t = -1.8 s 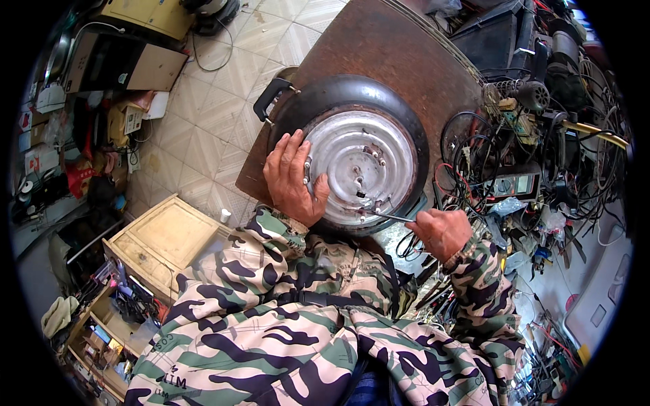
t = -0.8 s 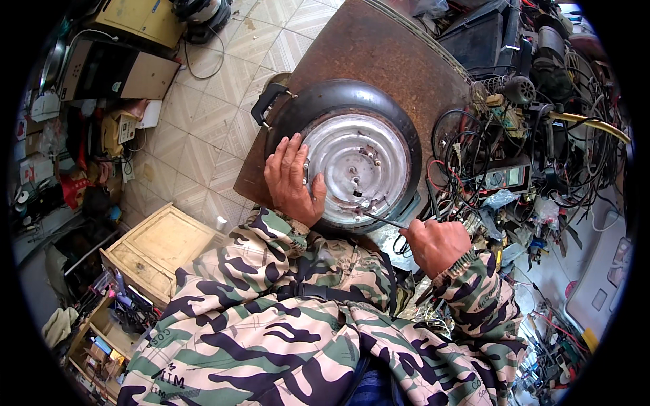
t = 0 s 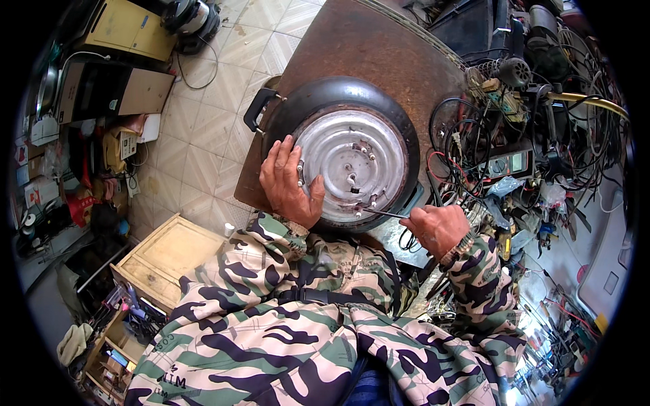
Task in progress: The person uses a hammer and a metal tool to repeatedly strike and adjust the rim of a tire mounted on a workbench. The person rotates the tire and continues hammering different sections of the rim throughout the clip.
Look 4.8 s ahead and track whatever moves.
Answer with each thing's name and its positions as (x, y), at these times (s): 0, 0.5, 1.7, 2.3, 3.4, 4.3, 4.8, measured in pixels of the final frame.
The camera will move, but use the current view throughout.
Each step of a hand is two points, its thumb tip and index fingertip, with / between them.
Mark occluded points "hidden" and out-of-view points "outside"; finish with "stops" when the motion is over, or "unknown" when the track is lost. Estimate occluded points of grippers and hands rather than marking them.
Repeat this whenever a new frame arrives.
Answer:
long black-handled screwdriver: (396, 215) (447, 220) hidden (415, 218) (415, 218) hidden hidden
steel chisel: hidden hidden hidden (328, 246) (308, 167) (327, 168) (332, 174)
dark-handled hammer: hidden hidden hidden (460, 289) (451, 271) (407, 246) (366, 222)
left hand: (319, 175)/(297, 146) (322, 176)/(296, 144) (288, 174)/(285, 135) (346, 258)/(353, 239) (314, 178)/(321, 169) (326, 180)/(332, 173) (333, 186)/(327, 179)
right hand: (403, 223)/(421, 224) (436, 229)/(439, 233) (422, 195)/(428, 191) (342, 265)/(350, 254) (445, 268)/(444, 271) (378, 262)/(393, 252) (368, 239)/(386, 233)

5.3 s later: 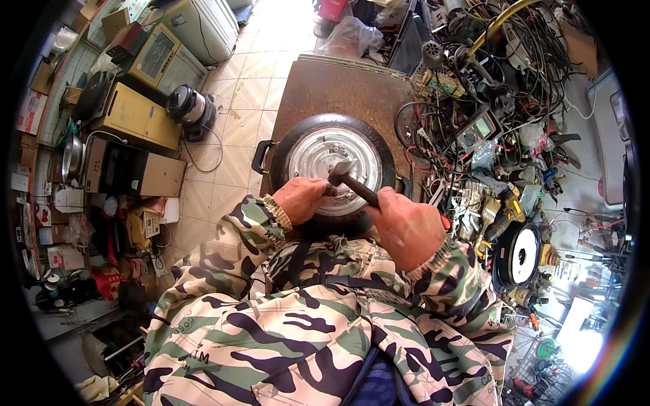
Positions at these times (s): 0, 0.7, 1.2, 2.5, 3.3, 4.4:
dark-handled hammer: (355, 186) (362, 177) (372, 156) (356, 180) (385, 169) (378, 170)
right hand: (369, 211)/(382, 202) (371, 202)/(379, 188) (376, 189)/(394, 184) (370, 203)/(382, 196) (375, 199)/(390, 194) (378, 196)/(391, 192)

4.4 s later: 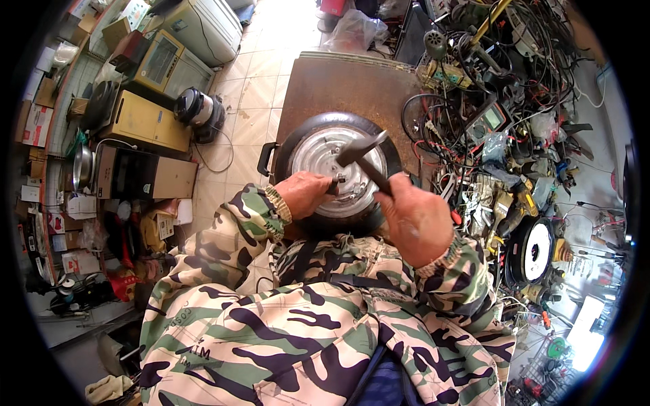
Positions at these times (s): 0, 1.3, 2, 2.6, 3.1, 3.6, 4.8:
dark-handled hammer: (372, 170) (359, 182) (363, 179) (366, 183) (359, 191) (376, 192) (369, 195)
right hand: (376, 196)/(389, 191) (376, 203)/(386, 193) (367, 206)/(381, 199) (365, 211)/(378, 198) (364, 213)/(374, 199) (368, 216)/(379, 195) (360, 221)/(372, 204)

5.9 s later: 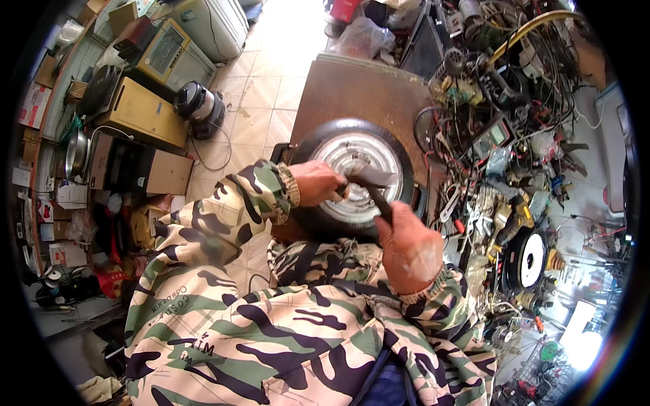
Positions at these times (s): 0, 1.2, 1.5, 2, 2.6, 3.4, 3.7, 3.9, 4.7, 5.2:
black electric pot with silver heating plate (tire-like): (351, 178) (351, 178) (353, 180) (352, 180) (367, 188) (379, 191) stops
steel chisel: (342, 189) (332, 167) (288, 149) (282, 170) (323, 219) (361, 205) (371, 209) (373, 209) (377, 217) (367, 201)
dark-handled hammer: (378, 197) (429, 194) (427, 203) (418, 197) (442, 199) (438, 272) (437, 258) (441, 249) (443, 260) (447, 256)
left hand: (335, 201)/(334, 193) (332, 180)/(336, 177) (299, 148)/(307, 147) (284, 164)/(294, 163) (336, 221)/(340, 214) (372, 214)/(371, 207) (377, 216)/(376, 208) (377, 217)/(378, 210) (372, 226)/(378, 215) (374, 212)/(376, 204)
right hand: (378, 221)/(393, 207) (405, 212)/(416, 208) (409, 212)/(413, 214) (401, 209)/(404, 201) (430, 200)/(428, 197) (423, 272)/(419, 276) (421, 266)/(423, 269) (428, 261)/(440, 253) (426, 267)/(438, 271) (433, 268)/(443, 269)

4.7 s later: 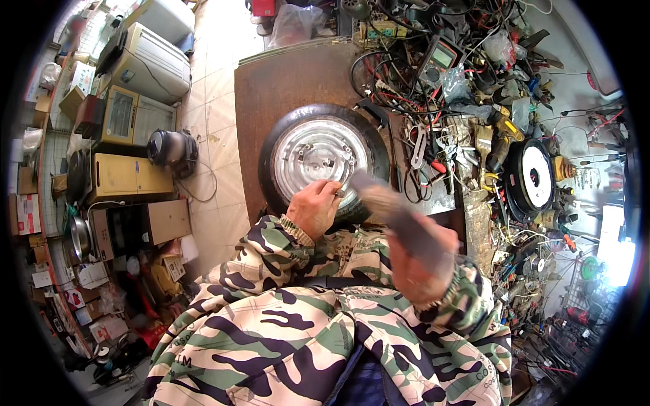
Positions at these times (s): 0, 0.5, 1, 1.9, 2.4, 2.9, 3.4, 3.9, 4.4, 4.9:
steel chisel: (337, 192) (321, 179) (309, 183) (321, 177) (327, 177) (328, 189) (327, 189) stops
dark-handled hammer: (398, 217) (408, 211) (409, 226) (402, 220) (393, 208) (354, 194) (350, 195) (361, 196) (354, 191) (353, 190)
left hand: (336, 202)/(337, 189) (331, 188)/(331, 179) (324, 188)/(323, 182) (329, 186)/(327, 182) (333, 188)/(330, 182) (336, 195)/(332, 188) (333, 195)/(331, 185) (334, 192)/(332, 184) (329, 193)/(324, 185) (327, 194)/(324, 185)
right hand: (379, 231)/(395, 231) (395, 229)/(408, 227) (400, 244)/(407, 245) (394, 239)/(403, 239) (385, 229)/(397, 228) (370, 225)/(383, 221) (362, 221)/(377, 217) (364, 219)/(383, 220) (366, 217)/(385, 214) (365, 221)/(380, 219)

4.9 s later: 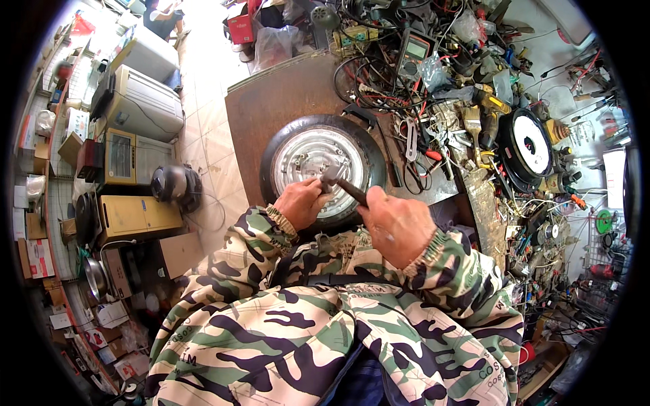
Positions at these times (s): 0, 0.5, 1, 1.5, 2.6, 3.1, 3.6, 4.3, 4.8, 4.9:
dark-handled hammer: (347, 187) (352, 190) (351, 189) (352, 180) (349, 189) (361, 188) (357, 182) (375, 193) (373, 180) (369, 183)

